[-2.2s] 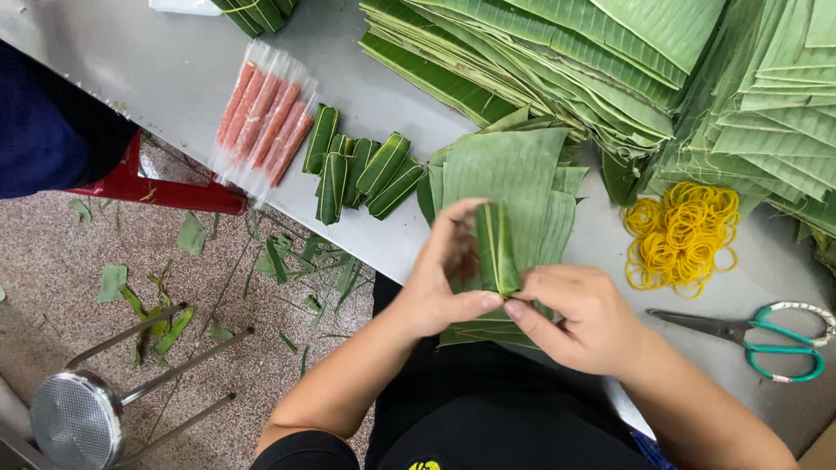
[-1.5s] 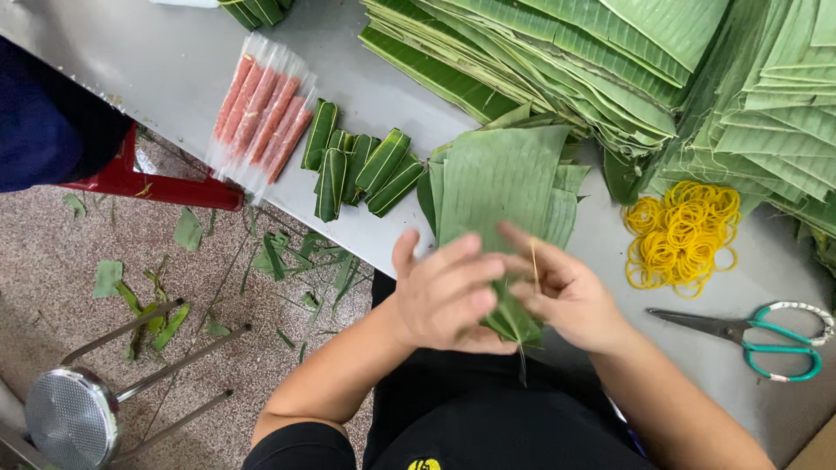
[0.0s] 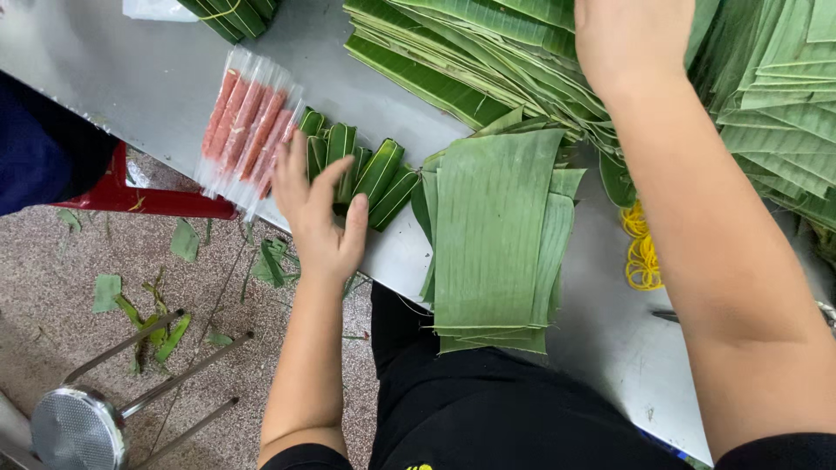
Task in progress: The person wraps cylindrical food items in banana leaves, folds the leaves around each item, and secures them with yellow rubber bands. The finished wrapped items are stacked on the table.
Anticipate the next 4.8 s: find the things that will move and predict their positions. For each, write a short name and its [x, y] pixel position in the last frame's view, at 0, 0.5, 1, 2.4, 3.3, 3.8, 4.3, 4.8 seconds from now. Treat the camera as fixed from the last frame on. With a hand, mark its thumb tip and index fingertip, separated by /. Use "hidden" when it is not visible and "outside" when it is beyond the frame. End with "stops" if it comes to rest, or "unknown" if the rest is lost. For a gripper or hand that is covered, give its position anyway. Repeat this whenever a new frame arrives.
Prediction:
large banana leaf: hidden [539, 126] [520, 152] [437, 201] [434, 205] [422, 216] [322, 201] [399, 239]
left hand: [361, 194]/[348, 162] [390, 145]/[432, 129] [450, 220]/[455, 183] [335, 208]/[345, 183] [308, 200]/[317, 173] [423, 237]/[423, 195] [295, 213]/[291, 187] [414, 273]/[417, 224]

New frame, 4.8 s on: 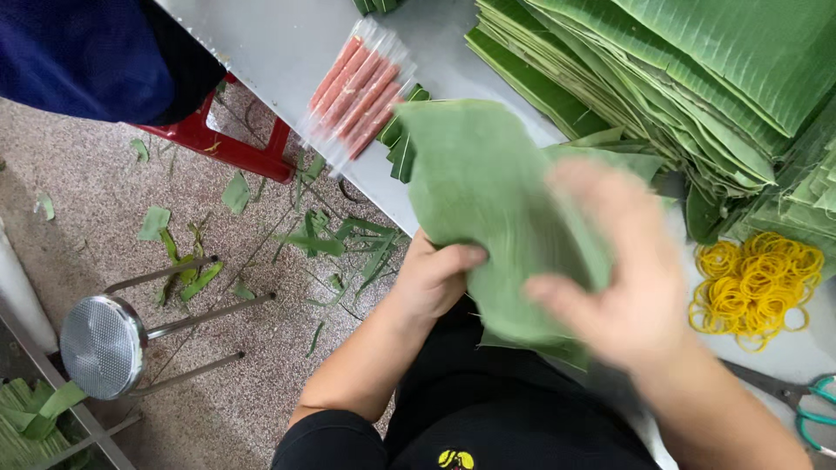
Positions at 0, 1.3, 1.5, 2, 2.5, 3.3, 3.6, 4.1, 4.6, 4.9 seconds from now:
large banana leaf: [490, 215] [540, 221] [546, 204] [560, 296] [555, 343] [573, 244] [572, 242] [584, 248] stops
pink sausage in plastic: [372, 128] [372, 128] [372, 128] [372, 128] [372, 128] [372, 128] [385, 108] [536, 253] [576, 279] [582, 265]
left hand: [481, 257]/[492, 211] [538, 222]/[543, 224] [514, 211]/[553, 229] [530, 247]/[564, 250] [563, 329]/[549, 323] [401, 166]/[394, 173] [371, 137]/[365, 121] [516, 264]/[522, 237] [526, 274]/[521, 278] [541, 264]/[532, 260]
right hand: [526, 276]/[571, 176] [624, 283]/[601, 297] [682, 307]/[654, 296] [591, 347]/[571, 310] [546, 309]/[573, 297] [550, 292]/[531, 259] [544, 295]/[532, 260] [560, 287]/[555, 260] [608, 291]/[605, 307] [585, 279]/[602, 276]

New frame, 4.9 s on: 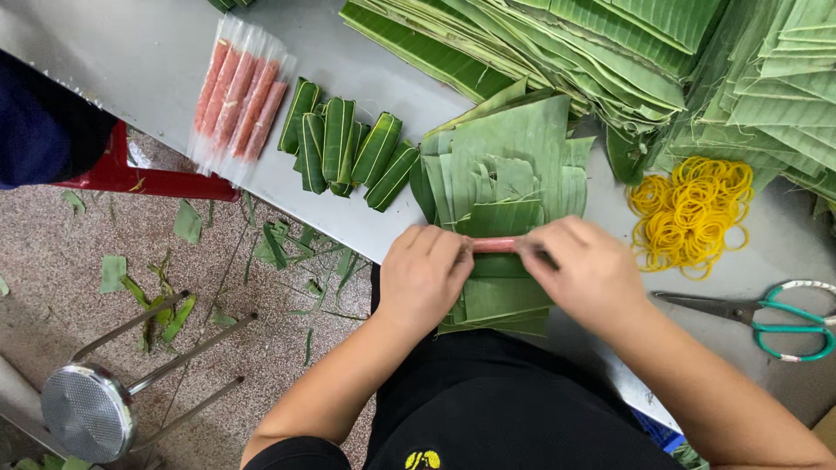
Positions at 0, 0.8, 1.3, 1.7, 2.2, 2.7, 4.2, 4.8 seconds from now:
large banana leaf: [503, 225] [500, 217] [482, 194] [492, 258] [502, 250] hidden hidden hidden
banana leaf wrapper: [512, 134] [512, 134] [512, 134] [511, 192] [509, 185] [515, 211] [484, 174] [482, 273]
left hand: [471, 246]/[459, 245] [490, 247]/[489, 216] [506, 293]/[503, 287] [502, 310]/[504, 294] [501, 244]/[508, 216] [496, 251]/[500, 228] [490, 193]/[475, 153] [482, 284]/[493, 235]
right hand: [518, 251]/[533, 244] [516, 245]/[508, 216] [513, 212]/[501, 186] [525, 287]/[514, 257] [513, 281]/[514, 248] [514, 255]/[518, 226] [507, 193]/[506, 148] [508, 323]/[494, 259]

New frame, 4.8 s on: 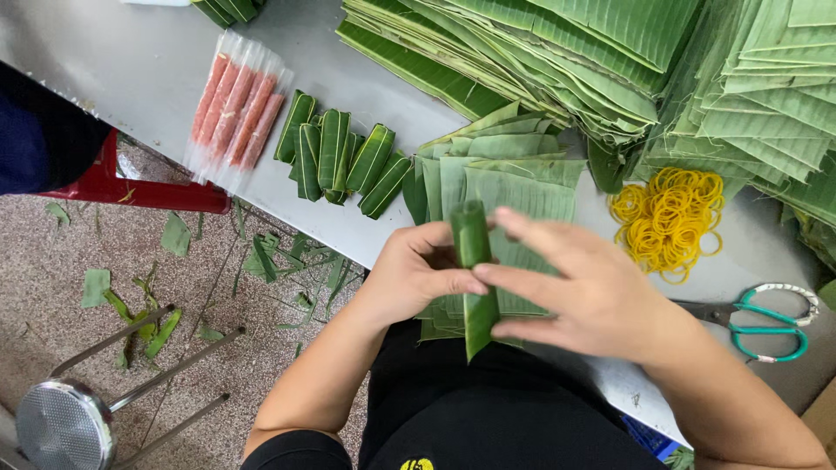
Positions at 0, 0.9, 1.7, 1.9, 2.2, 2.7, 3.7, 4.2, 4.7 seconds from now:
banana leaf wrapper: [475, 277] [502, 289] [474, 301] [499, 274] [521, 288] [536, 297] [521, 310] [499, 256] [492, 288]
yellow rubber band: hidden hidden hidden hidden [542, 250] [548, 258] [540, 259] [485, 260] [520, 240]
left hand: [477, 287]/[486, 238] [502, 345]/[501, 247] [498, 333]/[522, 264] [494, 331]/[483, 219] [494, 307]/[529, 249] [532, 339]/[537, 245] [496, 356]/[515, 253] [497, 302]/[513, 223] [514, 312]/[470, 266]
right hand: [503, 323]/[488, 261] [513, 348]/[497, 280] [492, 352]/[485, 321] [542, 276]/[529, 240] [536, 267]/[519, 252] [557, 254]/[527, 239] [562, 245]/[547, 259] [504, 313]/[507, 305] [529, 253]/[499, 213]

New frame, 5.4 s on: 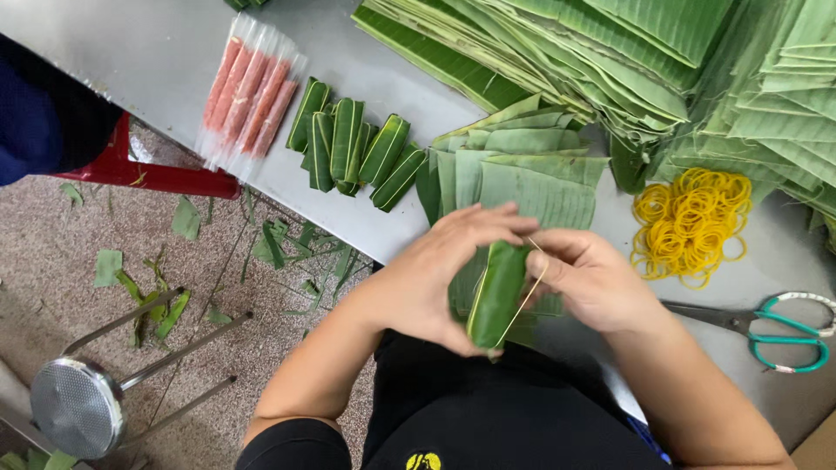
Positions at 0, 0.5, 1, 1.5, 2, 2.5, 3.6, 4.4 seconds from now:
banana leaf wrapper: [496, 294] [364, 158] [381, 165] stops
large banana leaf: hidden hidden [614, 7] [494, 133] [473, 231] [455, 211] [449, 235] [360, 227]
left hand: [492, 354]/[519, 236] [367, 227]/[373, 147] [417, 226]/[426, 190] [412, 206]/[416, 181] [349, 253]/[355, 242] [363, 241]/[380, 236] [379, 257]/[383, 250] [372, 260]/[382, 233]
right hand: [530, 262]/[506, 252] [540, 81]/[546, 71] outside [648, 197]/[615, 143] [687, 106]/[642, 102] [538, 250]/[513, 213] [494, 243]/[503, 167] [586, 237]/[622, 180]

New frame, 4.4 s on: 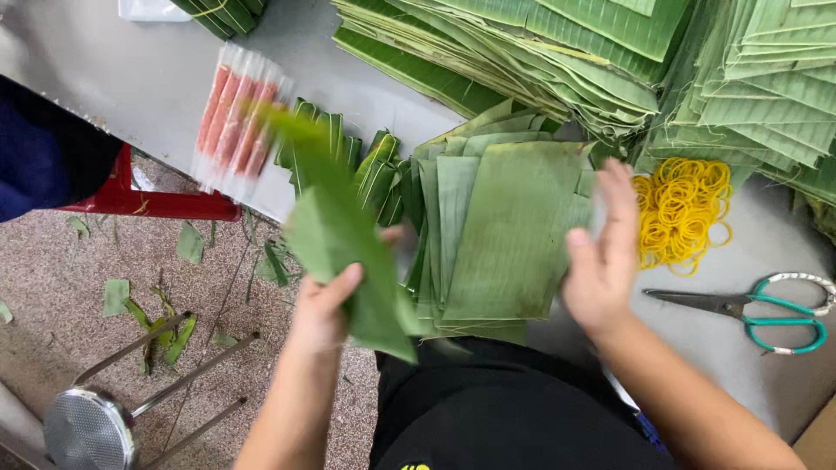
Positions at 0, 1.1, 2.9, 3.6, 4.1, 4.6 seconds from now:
large banana leaf: [342, 242] [485, 210] [364, 209] [500, 291] [510, 344] [503, 228]
left hand: [355, 273]/[365, 245] [416, 252]/[439, 243] [349, 217]/[399, 195] [472, 252]/[497, 243] [521, 333]/[525, 326] [266, 159]/[252, 136]
right hand: [561, 237]/[591, 178] [528, 215]/[515, 196] [373, 44]/[375, 33] [509, 305]/[493, 277] [504, 308]/[534, 296] [515, 279]/[492, 254]

